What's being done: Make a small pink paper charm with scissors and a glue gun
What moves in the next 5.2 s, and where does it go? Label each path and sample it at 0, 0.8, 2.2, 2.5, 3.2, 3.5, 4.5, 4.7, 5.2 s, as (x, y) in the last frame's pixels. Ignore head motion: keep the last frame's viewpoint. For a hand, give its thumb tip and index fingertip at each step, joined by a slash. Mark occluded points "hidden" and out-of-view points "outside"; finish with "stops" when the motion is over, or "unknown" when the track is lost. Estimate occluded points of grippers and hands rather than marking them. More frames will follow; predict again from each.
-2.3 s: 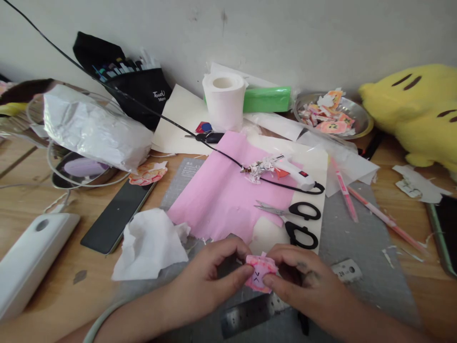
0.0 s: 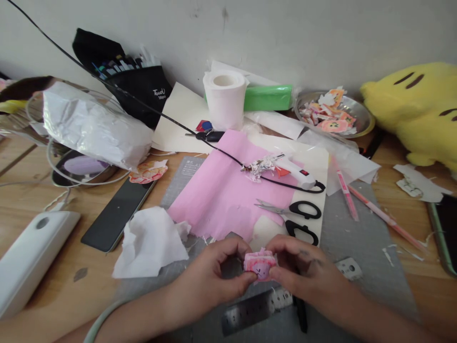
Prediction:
small pink paper charm with a drawn face: (260, 265) (261, 269) (258, 268) (254, 260) (255, 251) (255, 289) (257, 303) stops
black-handled scissors: (289, 215) (289, 215) (289, 215) (289, 215) (289, 215) (289, 215) (298, 211) (294, 227) (283, 255)
pink paper sheet: (223, 191) (223, 191) (223, 191) (223, 191) (223, 191) (223, 191) (223, 191) (223, 191) (226, 180)
left hand: (257, 276)/(254, 269) (258, 272)/(255, 275) (253, 258)/(251, 265) (252, 251)/(250, 261) (250, 251)/(248, 262) (251, 279)/(243, 296) (239, 260)/(242, 230) (244, 255)/(243, 221) (242, 219)/(241, 214)
right hand: (265, 272)/(261, 265) (264, 263)/(265, 271) (264, 259)/(262, 265) (262, 270)/(262, 274) (261, 256)/(264, 269) (291, 240)/(288, 245) (305, 220)/(287, 231) (303, 245)/(286, 254) (283, 244)/(280, 285)

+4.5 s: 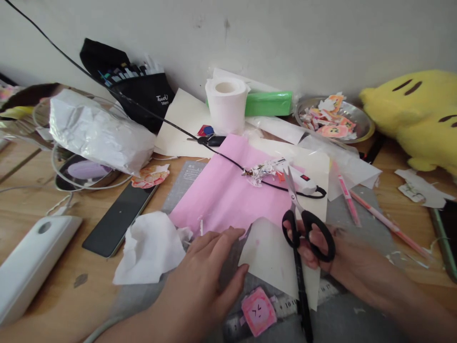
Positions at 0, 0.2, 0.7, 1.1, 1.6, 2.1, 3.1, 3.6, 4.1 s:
black-handled scissors: (300, 217) (297, 234) (286, 262) (279, 251) (276, 263) (273, 261) (275, 265) (278, 262) (280, 258)
pink paper sheet: (226, 193) (226, 193) (228, 186) stops
left hand: (241, 267)/(244, 235) (246, 262)/(244, 226) (244, 224)/(243, 219) (245, 232)/(241, 221) (247, 238)/(240, 215) (248, 238)/(242, 219) stops
right hand: (307, 227)/(290, 237) (306, 253)/(289, 261) (286, 250)/(282, 293) (290, 239)/(281, 291) (281, 255)/(272, 300) (272, 258)/(271, 300) (272, 264)/(272, 295) unknown

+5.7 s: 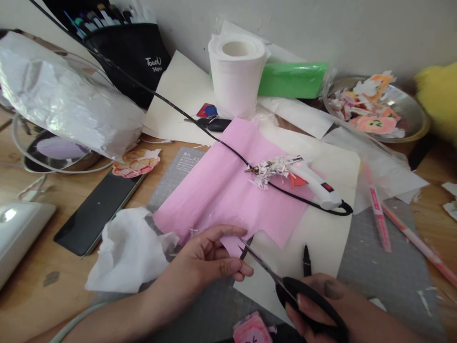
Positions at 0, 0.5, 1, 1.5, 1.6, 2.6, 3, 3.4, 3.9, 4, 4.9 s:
black-handled scissors: (285, 288) (285, 287) (295, 279) (291, 283) (288, 284) (290, 278) (291, 277) (288, 277) stops
right hand: (279, 293)/(299, 337) (277, 291)/(299, 330) (293, 283)/(301, 303) (288, 279)/(303, 324) (283, 280)/(303, 328) (292, 275)/(302, 313) (298, 273)/(304, 315) (296, 271)/(300, 311) (292, 273)/(299, 313) (292, 273)/(300, 313) (288, 279)/(298, 309)

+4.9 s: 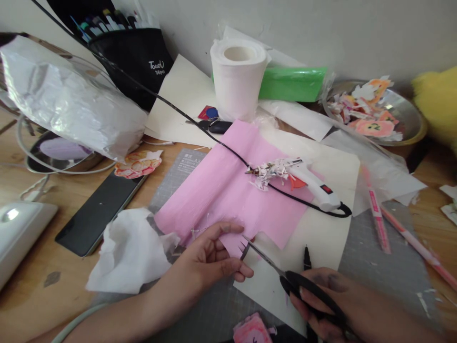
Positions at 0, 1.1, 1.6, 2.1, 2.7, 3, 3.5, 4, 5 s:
black-handled scissors: (286, 279) hidden (292, 262) (291, 254) (291, 253) (292, 253) (291, 253) (291, 253) (287, 252)
left hand: (249, 260)/(243, 230) (243, 255)/(241, 232) (243, 247)/(239, 231) (233, 274)/(246, 260) (241, 269)/(247, 261) (243, 269)/(248, 255) (239, 264)/(251, 251) (234, 251)/(244, 242) (242, 247)/(240, 234)

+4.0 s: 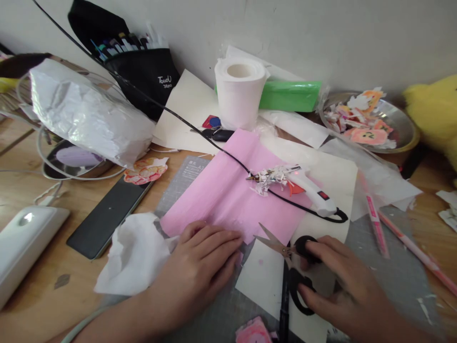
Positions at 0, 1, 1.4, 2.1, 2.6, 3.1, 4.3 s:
black-handled scissors: (291, 256) (288, 256) (288, 256) (295, 257) (287, 258) (288, 248) (279, 249)
left hand: (236, 254)/(246, 246) (244, 251)/(242, 238) (239, 244)/(242, 241) (227, 248)/(243, 252) (226, 249)/(240, 255) (225, 244)/(242, 241) (229, 239)/(241, 233)
right hand: (304, 275)/(301, 250) (300, 275)/(299, 249) (301, 274)/(299, 250) (310, 275)/(308, 250) (310, 268)/(306, 245) (307, 262)/(304, 240) (293, 261)/(290, 246)

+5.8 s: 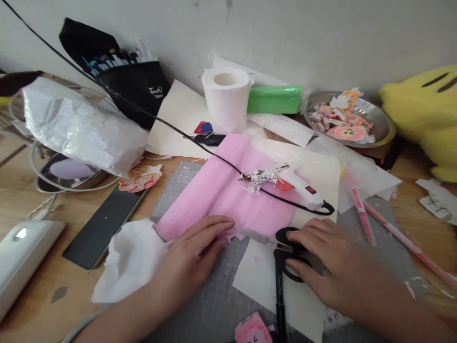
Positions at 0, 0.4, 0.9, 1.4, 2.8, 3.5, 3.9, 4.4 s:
black-handled scissors: (276, 245) (277, 249) (273, 249) (272, 250) (271, 255) stops
right hand: (292, 254)/(285, 242) (296, 263)/(291, 244) (287, 265)/(283, 247) (286, 265)/(282, 248) (287, 272)/(284, 260) (285, 275)/(283, 263) (286, 275)/(285, 267) (285, 271)/(282, 265)

